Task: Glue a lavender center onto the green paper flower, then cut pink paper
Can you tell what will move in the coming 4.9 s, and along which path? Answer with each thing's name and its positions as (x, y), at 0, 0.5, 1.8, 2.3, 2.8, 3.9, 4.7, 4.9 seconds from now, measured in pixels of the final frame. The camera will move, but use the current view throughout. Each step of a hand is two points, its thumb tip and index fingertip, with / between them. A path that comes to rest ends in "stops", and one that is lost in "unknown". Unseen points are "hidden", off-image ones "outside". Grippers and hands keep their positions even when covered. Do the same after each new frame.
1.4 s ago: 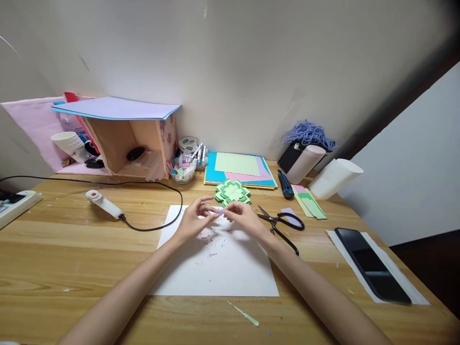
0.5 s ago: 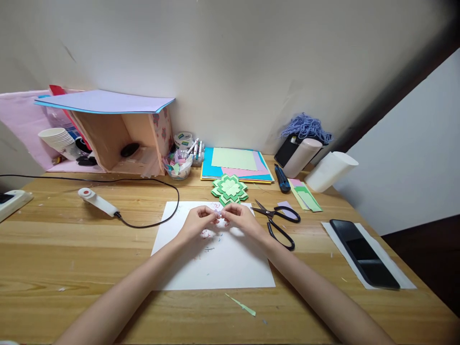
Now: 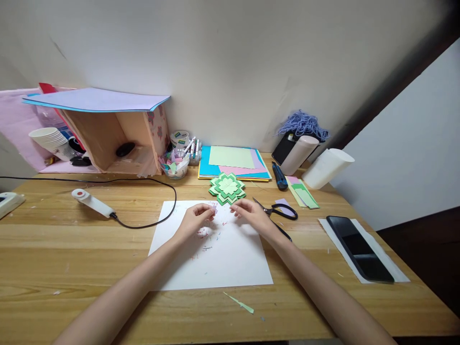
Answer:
small lavender paper center: (216, 206) (213, 203) (233, 190) (242, 197) (240, 199) (237, 200) (232, 201) (233, 198)
black-handled scissors: (275, 214) (272, 217) (271, 210) (260, 215) (258, 218) (254, 222) stops
left hand: (217, 210)/(214, 213) (211, 204)/(213, 205) (236, 192)/(234, 193) (246, 198)/(241, 201) (243, 199)/(239, 202) (240, 201)/(237, 204) (236, 203)/(230, 208) (235, 198)/(232, 203)
right hand: (234, 207)/(233, 210) (284, 218)/(282, 212) (274, 204)/(252, 219) (259, 220)/(243, 236) (257, 222)/(240, 237) (249, 227)/(245, 239) (247, 235)/(247, 245) (263, 224)/(245, 243)

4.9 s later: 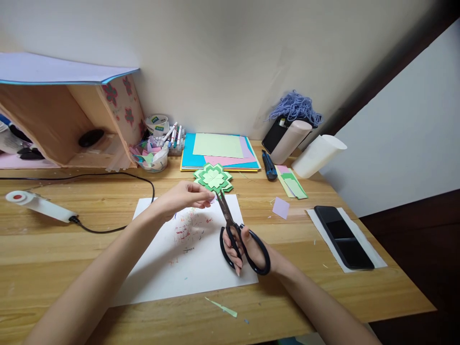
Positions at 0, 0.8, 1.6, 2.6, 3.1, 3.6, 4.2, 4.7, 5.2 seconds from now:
small lavender paper center: (214, 196) (222, 189) (226, 193) (229, 197) (226, 194) (228, 199) (232, 201) (224, 193) (225, 195)
black-handled scissors: (234, 232) (235, 226) (234, 228) (259, 204) (268, 200) (271, 197) (271, 197) (272, 190) (241, 224)
left hand: (216, 197)/(213, 201) (223, 191)/(222, 193) (229, 193)/(227, 198) (231, 199)/(229, 199) (227, 194)/(227, 196) (230, 200)/(228, 202) (236, 202)/(233, 204) (228, 191)/(225, 197) (230, 197)/(226, 202)
right hand: (247, 226)/(228, 245) (249, 216)/(222, 237) (242, 223)/(226, 237) (258, 195)/(245, 210) (265, 201)/(267, 201) (245, 201)/(242, 203) (259, 200)/(258, 198) (270, 198)/(273, 195) (257, 227)/(228, 240)

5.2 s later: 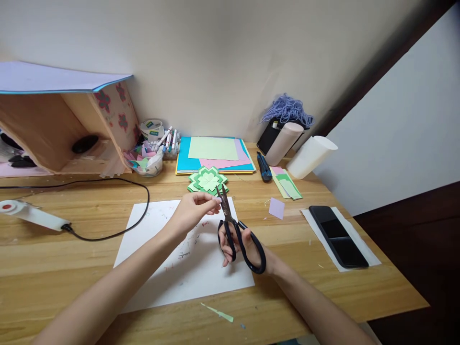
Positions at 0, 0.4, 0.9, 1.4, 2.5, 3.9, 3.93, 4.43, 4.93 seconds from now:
small lavender paper center: (218, 199) (218, 200) (217, 201) (217, 202) (217, 195) (231, 213) (231, 213) (179, 187) (168, 185)
black-handled scissors: (232, 228) (230, 230) (229, 233) (230, 235) (263, 203) stops
white hot glue gun: (32, 214) (32, 214) (32, 214) (32, 214) (32, 214) (32, 214) (32, 214) (32, 214) (22, 213)
left hand: (223, 201)/(219, 207) (222, 200)/(218, 207) (221, 201)/(218, 207) (221, 202)/(218, 208) (218, 197)/(219, 199) (231, 212)/(230, 222) (231, 213)/(231, 223) (104, 219)/(113, 221) (68, 215)/(48, 229)
right hand: (250, 231)/(222, 244) (243, 236)/(224, 246) (238, 238)/(225, 247) (231, 244)/(228, 248) (263, 202)/(270, 203) (236, 211)/(236, 215) (236, 211)/(236, 215) (182, 189)/(180, 192) (173, 176)/(173, 179)

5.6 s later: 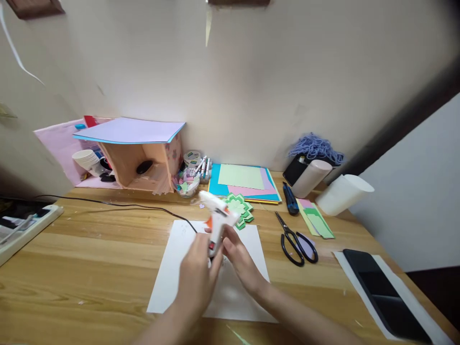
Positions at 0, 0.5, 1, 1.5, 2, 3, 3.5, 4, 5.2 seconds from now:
small lavender paper center: (202, 205) (202, 205) (202, 205) (202, 205) (202, 205) (202, 205) (202, 205) hidden (239, 205)
white hot glue gun: (218, 217) (265, 216) (253, 218) (252, 218) (251, 217) (209, 213) (105, 224) stops
left hand: (221, 251)/(219, 247) (238, 228)/(239, 225) (230, 226)/(235, 217) (230, 227)/(235, 219) (230, 227)/(235, 220) (179, 223)/(189, 231) (104, 250)/(106, 243) unknown
right hand: (223, 240)/(213, 226) (251, 224)/(247, 230) (245, 228)/(249, 237) (245, 228)/(249, 236) (245, 228)/(247, 235) (199, 226)/(197, 222) (97, 240)/(101, 233) (177, 212)/(173, 214) (239, 201)/(239, 202)

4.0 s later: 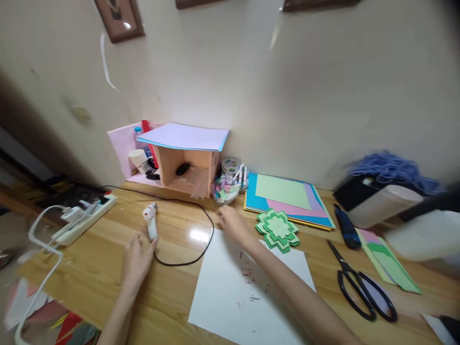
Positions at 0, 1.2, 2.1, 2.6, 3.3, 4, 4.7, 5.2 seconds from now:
right hand: (218, 218)/(213, 219) (287, 218)/(286, 219) (284, 222)/(283, 222) (291, 238)/(280, 226) (291, 239)/(280, 228) (294, 238)/(282, 225) stops

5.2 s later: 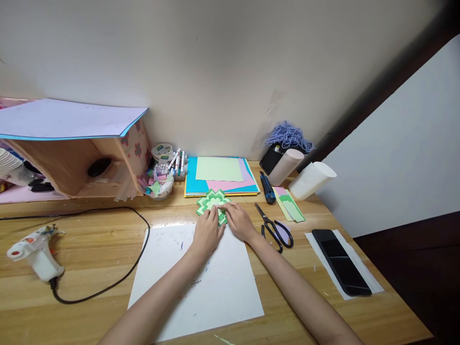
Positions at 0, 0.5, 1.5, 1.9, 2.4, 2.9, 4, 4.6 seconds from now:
left hand: (225, 223)/(221, 207) (225, 223)/(221, 207) (224, 222)/(221, 209) (215, 217)/(219, 210) (208, 208)/(197, 200) (215, 209)/(206, 197) (213, 209)/(206, 195) (211, 206)/(197, 191)
right hand: (227, 213)/(218, 205) (225, 213)/(217, 204) (225, 212)/(219, 206) (228, 208)/(230, 197) (228, 206)/(227, 198) (227, 207)/(226, 196) (233, 203)/(232, 193) (230, 204)/(230, 194)

